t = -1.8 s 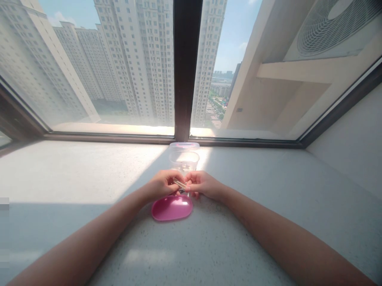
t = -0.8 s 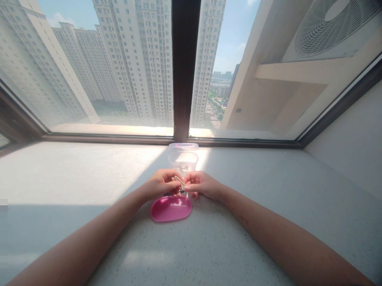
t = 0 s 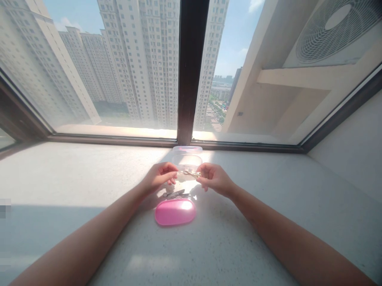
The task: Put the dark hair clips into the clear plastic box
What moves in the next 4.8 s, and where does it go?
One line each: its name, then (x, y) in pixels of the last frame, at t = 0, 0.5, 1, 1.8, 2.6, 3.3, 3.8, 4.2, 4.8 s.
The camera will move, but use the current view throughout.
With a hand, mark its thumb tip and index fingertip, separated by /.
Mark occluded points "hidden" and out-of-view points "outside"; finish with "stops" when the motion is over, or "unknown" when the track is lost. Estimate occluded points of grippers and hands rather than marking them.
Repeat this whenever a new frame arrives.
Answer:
light metallic hair clip: (191, 173) (188, 159) (187, 163) hidden hidden hidden hidden hidden hidden
dark snap hair clip: (174, 194) (174, 194) (174, 194) (174, 194) (178, 191) (179, 191) (179, 188) (181, 179) (182, 178)
dark snap hair clip: (181, 196) (181, 196) (181, 196) (181, 196) (188, 188) (189, 192) (195, 180) (196, 189) (199, 183)
left hand: (178, 175)/(178, 174) (171, 169)/(172, 166) (172, 171)/(175, 162) (171, 171)/(174, 162) (178, 181)/(180, 182) (175, 194)/(179, 195) (178, 188)/(181, 190) (181, 178)/(180, 184) (180, 183)/(182, 183)
right hand: (196, 181)/(198, 176) (193, 163)/(193, 160) (190, 164)/(190, 161) (191, 199)/(182, 196) (192, 186)/(190, 187) (194, 182)/(195, 183) (196, 177)/(196, 178) (193, 187)/(195, 183) (202, 193)/(190, 183)

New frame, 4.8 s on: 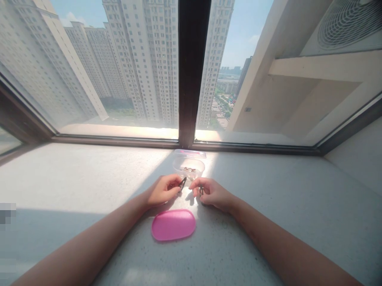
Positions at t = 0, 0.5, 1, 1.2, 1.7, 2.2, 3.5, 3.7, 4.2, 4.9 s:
dark snap hair clip: (201, 191) (200, 192) (196, 191) (195, 191) (193, 187) (192, 189) (192, 186) stops
right hand: (204, 202)/(191, 191) (196, 200)/(186, 196) (192, 196)/(182, 192) (190, 194)/(186, 200) (190, 188)/(187, 192) (190, 198)/(188, 196) (190, 196)/(186, 191) (190, 195)/(188, 190) (192, 193)/(187, 186) (191, 193)/(190, 189)

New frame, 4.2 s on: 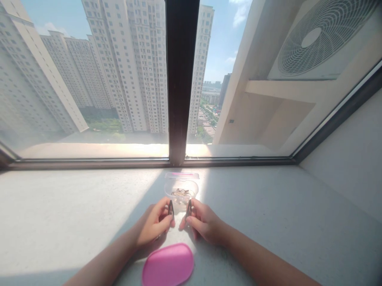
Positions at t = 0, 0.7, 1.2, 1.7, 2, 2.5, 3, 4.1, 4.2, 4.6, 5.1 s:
dark snap hair clip: (171, 209) (172, 207) (169, 204) (158, 198) (157, 197) (188, 246) (142, 255) (148, 173) (148, 177) (173, 207) (179, 220)
dark snap hair clip: (189, 209) (187, 209) (186, 209) (188, 207) (187, 205) (187, 205) (188, 203) (190, 220) (191, 216) (192, 208) (192, 219)
pink oval lid: (168, 266) (168, 266) (168, 266) (168, 266) (168, 266) (168, 269) (133, 270) (130, 221) stops
left hand: (171, 216)/(175, 214) (173, 215)/(174, 214) (172, 210)/(171, 209) (160, 203)/(161, 202) (160, 204)/(161, 203) (186, 262)/(187, 269) (135, 271)/(134, 281) (151, 180)/(153, 177) (151, 186)/(154, 184) (177, 219)/(176, 216) (182, 233)/(184, 226)
right hand: (187, 222)/(181, 213) (186, 222)/(185, 216) (187, 221)/(183, 217) (189, 217)/(185, 215) (188, 217)/(184, 216) (188, 217)/(184, 214) (188, 215)/(185, 212) (180, 229)/(172, 220) (184, 224)/(180, 215) (186, 219)/(186, 218) (187, 240)/(182, 228)

